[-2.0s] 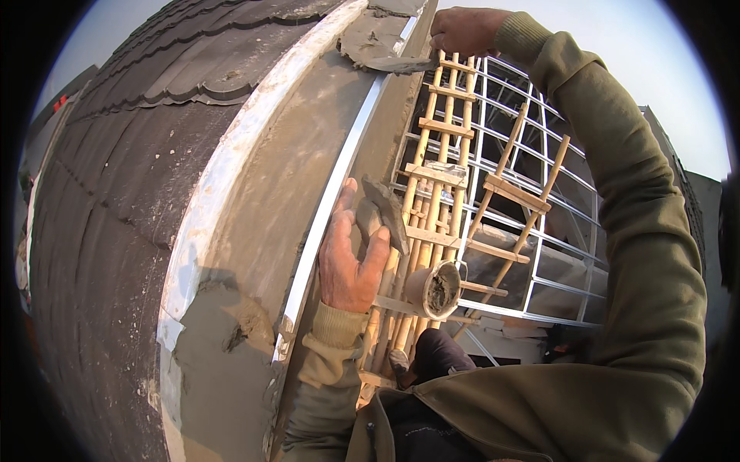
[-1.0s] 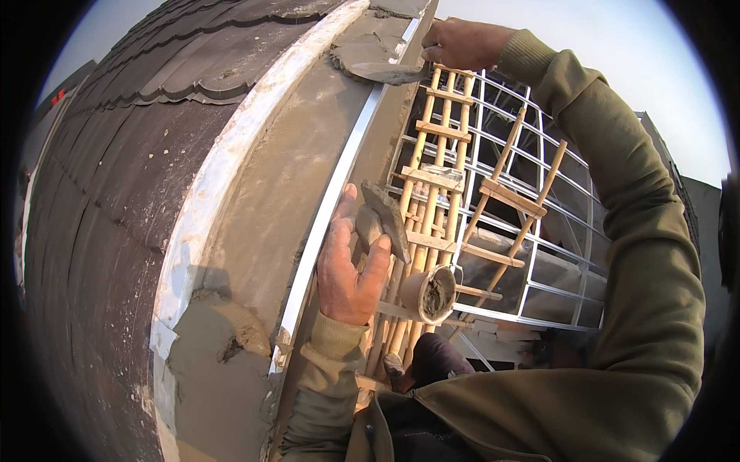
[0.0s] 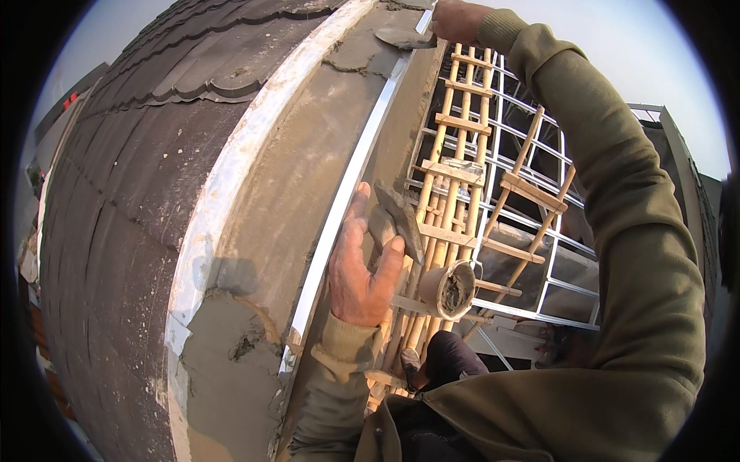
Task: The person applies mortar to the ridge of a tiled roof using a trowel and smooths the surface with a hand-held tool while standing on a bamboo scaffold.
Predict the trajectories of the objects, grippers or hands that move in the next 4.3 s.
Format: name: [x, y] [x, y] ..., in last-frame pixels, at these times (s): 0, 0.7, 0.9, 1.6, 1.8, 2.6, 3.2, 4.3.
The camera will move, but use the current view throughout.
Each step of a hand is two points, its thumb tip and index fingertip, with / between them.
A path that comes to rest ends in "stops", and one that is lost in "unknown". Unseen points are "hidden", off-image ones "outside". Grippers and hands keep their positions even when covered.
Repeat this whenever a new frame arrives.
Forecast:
metal trowel with rounded blade: [413, 40] [481, 165] [434, 250] [455, 261] [485, 287] [439, 72] [397, 48] [420, 76]
small wooden plastering float: [395, 221] [423, 244] [415, 267] [420, 259] [395, 259] [399, 345] [371, 375] [368, 367]
left hand: [394, 243]/[362, 193] [411, 255]/[418, 234] [398, 270]/[423, 255] [406, 272]/[424, 261] [386, 275]/[392, 252] [389, 352]/[389, 323] [363, 383]/[358, 362] [365, 378]/[360, 355]
right hand: [429, 24]/[440, 29] [538, 188]/[512, 213] [494, 255]/[477, 255] [449, 308]/[456, 286] [479, 324]/[489, 300] [465, 120]/[474, 132] [431, 33]/[432, 43] [452, 57]/[465, 68]

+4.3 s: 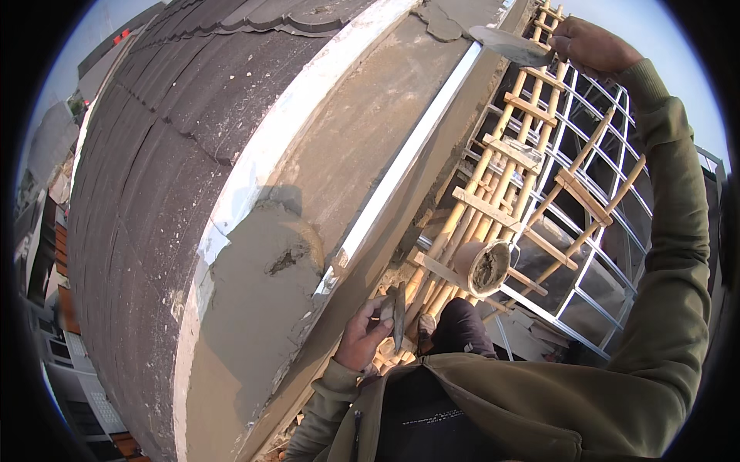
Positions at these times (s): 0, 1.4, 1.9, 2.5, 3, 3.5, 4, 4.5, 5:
metal trowel with rounded blade: [520, 50] [520, 267] [504, 312] [480, 270] [480, 275] [474, 275] [513, 276] [590, 70] outside
small wooden plastering float: [395, 314] [387, 321] [412, 300] [471, 260] [470, 261] [469, 261] [446, 246] [457, 225] [498, 219]
left hand: [390, 324]/[391, 300] [384, 332]/[379, 310] [413, 293]/[411, 293] [473, 255]/[470, 256] [472, 256]/[469, 257] [471, 255]/[469, 257] [444, 244]/[442, 245] [459, 236]/[443, 214] [496, 234]/[473, 193]
right hand: [555, 42]/[564, 57] [522, 280]/[514, 279] [500, 326]/[498, 330] [479, 283]/[478, 286] [486, 285]/[485, 291] [476, 280]/[473, 286] [510, 291]/[505, 294] [587, 103]/[582, 96] [539, 8]/[538, 0]

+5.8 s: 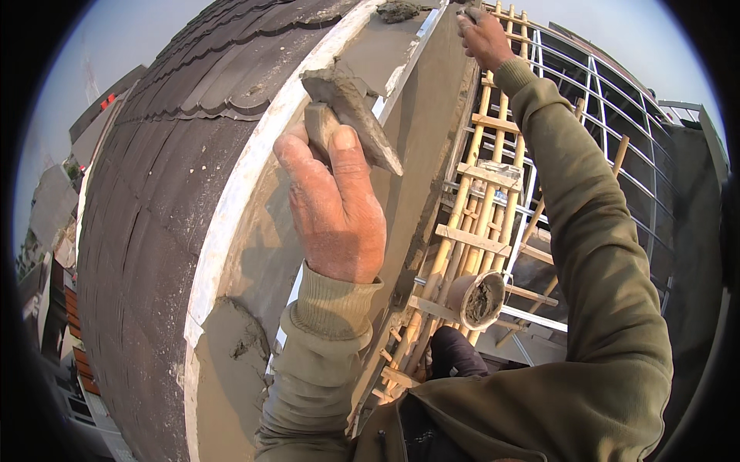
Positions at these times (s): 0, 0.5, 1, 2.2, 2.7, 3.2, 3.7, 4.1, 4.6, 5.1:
metal trowel with rounded blade: [465, 10] [439, 4] [443, 32] outside [412, 2] [426, 1] outside outside outside [425, 4]
small wooden plastering float: [347, 118] [415, 150] [399, 157] [405, 142] [404, 146] [405, 144] [406, 146] [404, 141] stops
left hand: [338, 142]/[320, 127] [411, 165]/[390, 156] [403, 159]/[372, 164] [407, 152]/[377, 150] [406, 160]/[378, 152] [408, 153]/[378, 155] [408, 152]/[377, 156] [409, 148]/[379, 150] [408, 148]/[378, 155] [408, 145]/[376, 148]
right hand: [458, 18]/[458, 20] [458, 38]/[459, 31] [478, 63]/[472, 44] outside outside outside outside outside outside outside

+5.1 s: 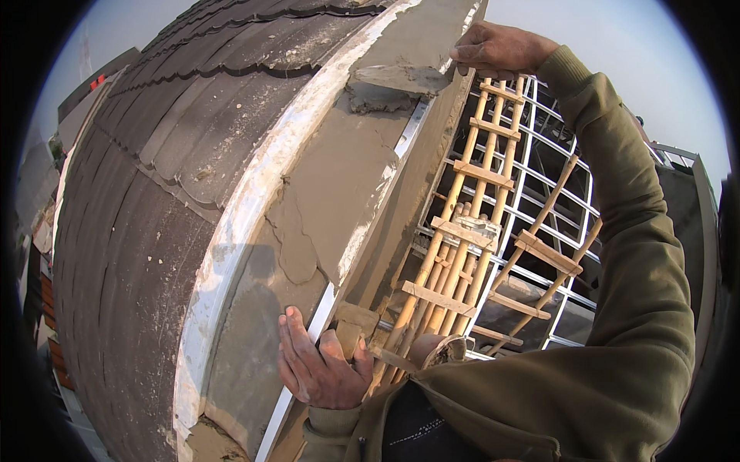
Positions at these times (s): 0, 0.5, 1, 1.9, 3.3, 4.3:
metal trowel with rounded blade: [410, 79] [444, 96] [410, 117] [447, 57] [399, 73] [406, 111]
right hand: [455, 53]/[470, 71] [485, 69]/[499, 90] [447, 92]/[459, 96] [476, 43]/[490, 63] [434, 51]/[455, 76] [450, 90]/[461, 90]

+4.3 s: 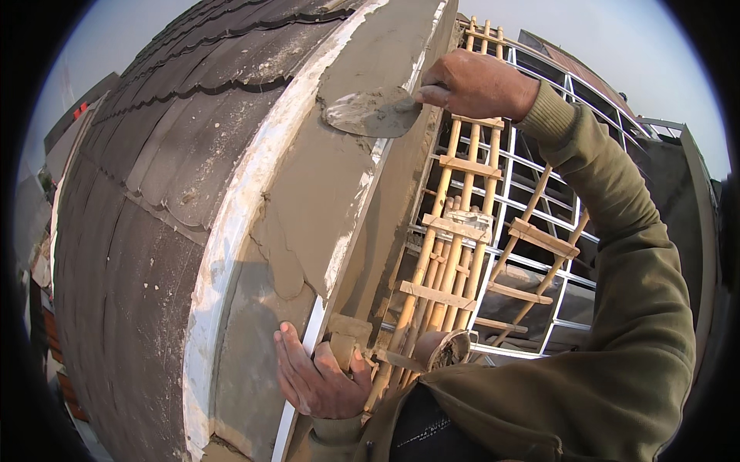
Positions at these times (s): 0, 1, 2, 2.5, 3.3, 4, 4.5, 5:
metal trowel with rounded blade: [380, 113] [383, 135] [425, 43] [346, 150] [356, 146] [404, 142] [397, 114] [390, 86]
right hand: [422, 87]/[435, 86] [417, 81]/[445, 104] [451, 27]/[456, 42] [399, 129]/[417, 136] [419, 180]/[417, 161] [468, 142]/[477, 152] [441, 98]/[454, 100] [426, 68]/[439, 73]

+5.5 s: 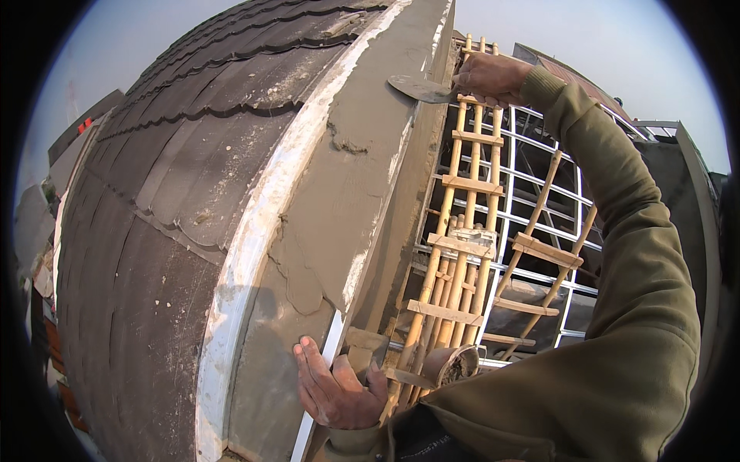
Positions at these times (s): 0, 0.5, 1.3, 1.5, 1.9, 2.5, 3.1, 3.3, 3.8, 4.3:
metal trowel with rounded blade: [427, 90] [396, 50] [367, 127] [384, 145] [439, 226] [482, 361] [469, 373] [468, 370] [469, 372] [457, 380]
small wooden plastering float: [364, 350] [364, 355] [361, 352] [362, 352] [362, 354] [370, 387] [343, 401] [340, 402] [338, 397] [354, 382]
left hand: [366, 365]/[338, 368] [366, 366]/[337, 365] [368, 364]/[337, 364] [369, 363]/[337, 362] [368, 363]/[336, 358] [366, 397]/[358, 378] [347, 405]/[329, 391] [346, 406]/[326, 393] [345, 399]/[325, 386] [361, 385]/[345, 371]
right hand: [452, 81]/[463, 97] [415, 38]/[422, 38] [399, 101]/[417, 113] [421, 118]/[438, 126] [493, 194]/[494, 194] [487, 369]/[485, 372] [471, 384]/[472, 388] [470, 384]/[473, 386] [472, 386]/[473, 391] [463, 390]/[465, 390]

